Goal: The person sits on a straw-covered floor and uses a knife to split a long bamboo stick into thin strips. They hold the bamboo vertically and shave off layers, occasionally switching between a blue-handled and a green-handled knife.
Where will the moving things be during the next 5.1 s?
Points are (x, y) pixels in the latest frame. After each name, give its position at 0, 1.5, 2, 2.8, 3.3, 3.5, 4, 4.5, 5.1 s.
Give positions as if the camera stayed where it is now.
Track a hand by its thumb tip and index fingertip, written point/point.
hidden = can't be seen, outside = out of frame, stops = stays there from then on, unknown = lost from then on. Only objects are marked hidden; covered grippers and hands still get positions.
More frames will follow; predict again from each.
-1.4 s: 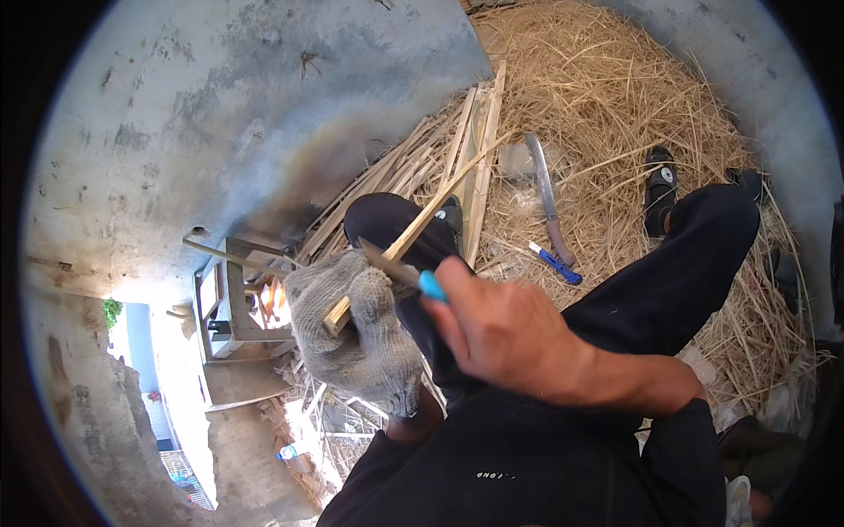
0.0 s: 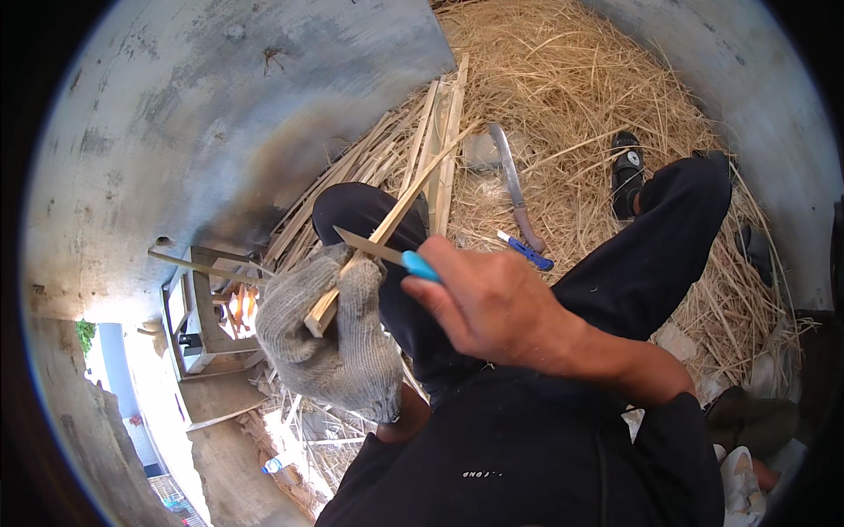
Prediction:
long bamboo stick: (400, 211) (414, 195) (414, 195) (413, 200) (379, 175) (394, 177) (424, 164) (397, 171) (415, 213)
turquoise-handled utility knife: (415, 263) (419, 224) (443, 218) (430, 235) (510, 184) (448, 218) (485, 163) (423, 207) (428, 249)
left hand: (347, 268)/(316, 272) (324, 292)/(294, 290) (337, 289)/(308, 290) (335, 292)/(310, 300) (328, 262)/(306, 254) (333, 273)/(307, 254) (338, 311)/(346, 298) (335, 289)/(354, 273) (404, 345)/(393, 313)
right hand: (419, 275)/(444, 265) (426, 240)/(446, 228) (443, 231)/(463, 227) (427, 253)/(453, 243) (501, 195)/(511, 191) (449, 232)/(450, 209) (478, 174)/(490, 170) (427, 223)/(444, 214) (424, 265)/(441, 250)

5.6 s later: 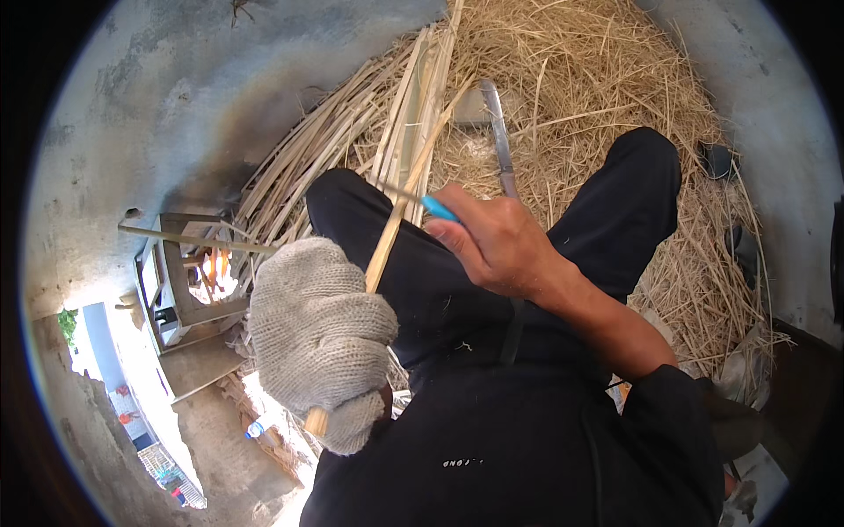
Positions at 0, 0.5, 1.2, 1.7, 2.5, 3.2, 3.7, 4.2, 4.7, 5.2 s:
long bamboo stick: (398, 213) (375, 166) (345, 170) (328, 185) (315, 198) (336, 169) (312, 179) (318, 184) (303, 181) (316, 169)
turquoise-handled utility knife: (435, 207) (485, 196) (430, 178) (449, 261) (436, 263) (432, 194) (412, 269) (447, 259) (456, 248) (484, 181)
dark blue utility knife: hidden hidden (420, 197) (296, 218) stops
wristwatch with pale strap: (458, 260) (458, 260) (458, 260) (442, 255) hidden hidden hidden (434, 260) (443, 258) (454, 254)
left hand: (404, 414)/(379, 356) (308, 305)/(309, 273) (213, 255)/(178, 256) (216, 264)/(197, 252) (238, 274)/(230, 266) (262, 240)/(255, 238) (241, 239)/(233, 242) (264, 238)/(257, 242) (253, 232)/(243, 237) (245, 219)/(232, 223)
right hand: (438, 219)/(452, 210) (490, 211)/(495, 208) (426, 196)/(436, 193) (457, 268)/(458, 261) (440, 275)/(442, 267) (422, 218)/(429, 211) (421, 275)/(424, 272) (452, 270)/(461, 267) (465, 257)/(469, 249) (492, 194)/(499, 190)

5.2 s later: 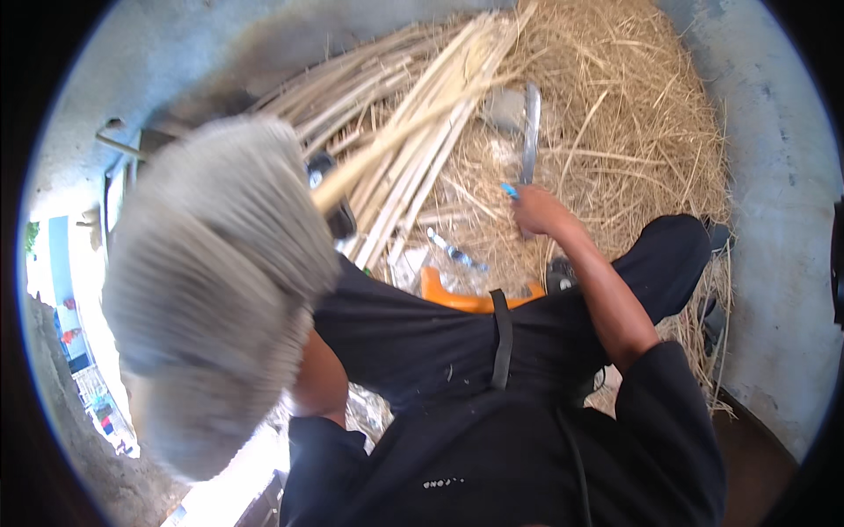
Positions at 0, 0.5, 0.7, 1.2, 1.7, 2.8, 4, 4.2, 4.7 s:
long bamboo stick: (382, 142) (453, 196) (465, 206) (479, 206) (513, 274) (559, 305) (501, 302) (492, 298) (484, 292)
turquoise-handled utility knife: (510, 191) (481, 236) (578, 193) (480, 252) (567, 201) (487, 291) (492, 296) (454, 296) (450, 301)
left hand: (269, 180)/(248, 178) (350, 324)/(332, 302) (361, 361)/(354, 336) (418, 320)/(363, 289) (436, 400)/(366, 345) (500, 410)/(454, 402) (367, 443)/(364, 384) (341, 436)/(338, 375) (346, 403)/(344, 363)
right hand: (515, 208)/(521, 205) (486, 301)/(512, 211) (569, 250)/(589, 185) (479, 276)/(502, 260) (568, 214)/(574, 214) (473, 308)/(498, 295) (491, 318)/(515, 300) (449, 315)/(480, 296) (458, 314)/(485, 296)

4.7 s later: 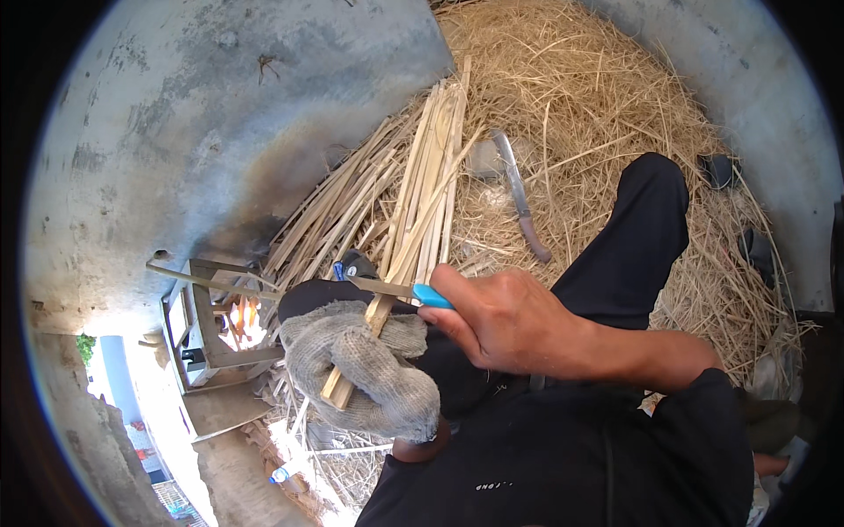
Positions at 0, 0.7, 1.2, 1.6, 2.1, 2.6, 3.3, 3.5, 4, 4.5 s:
long bamboo stick: (406, 257) (393, 267) (404, 255) (401, 250) (399, 238) (413, 241) (440, 251) (458, 248) (418, 231) (452, 262)
turquoise-handled utility knife: (427, 295) (445, 280) (422, 316) (462, 278) (459, 210) (438, 271) (463, 281) (501, 220) (436, 241) (467, 249)
left hand: (331, 330)/(339, 322) (329, 371)/(326, 327) (341, 360)/(337, 331) (329, 356)/(331, 321) (308, 306)/(314, 283) (355, 323)/(343, 299) (417, 384)/(394, 339) (431, 379)/(408, 336) (337, 365)/(343, 307) (414, 373)/(401, 333)
right hand: (434, 301)/(457, 287) (443, 297)/(466, 284) (421, 338)/(448, 320) (455, 303)/(481, 289) (471, 233)/(493, 228) (440, 286)/(465, 275) (461, 292)/(484, 285) (497, 231)/(516, 232) (438, 259)/(460, 251) (464, 264)/(485, 259)

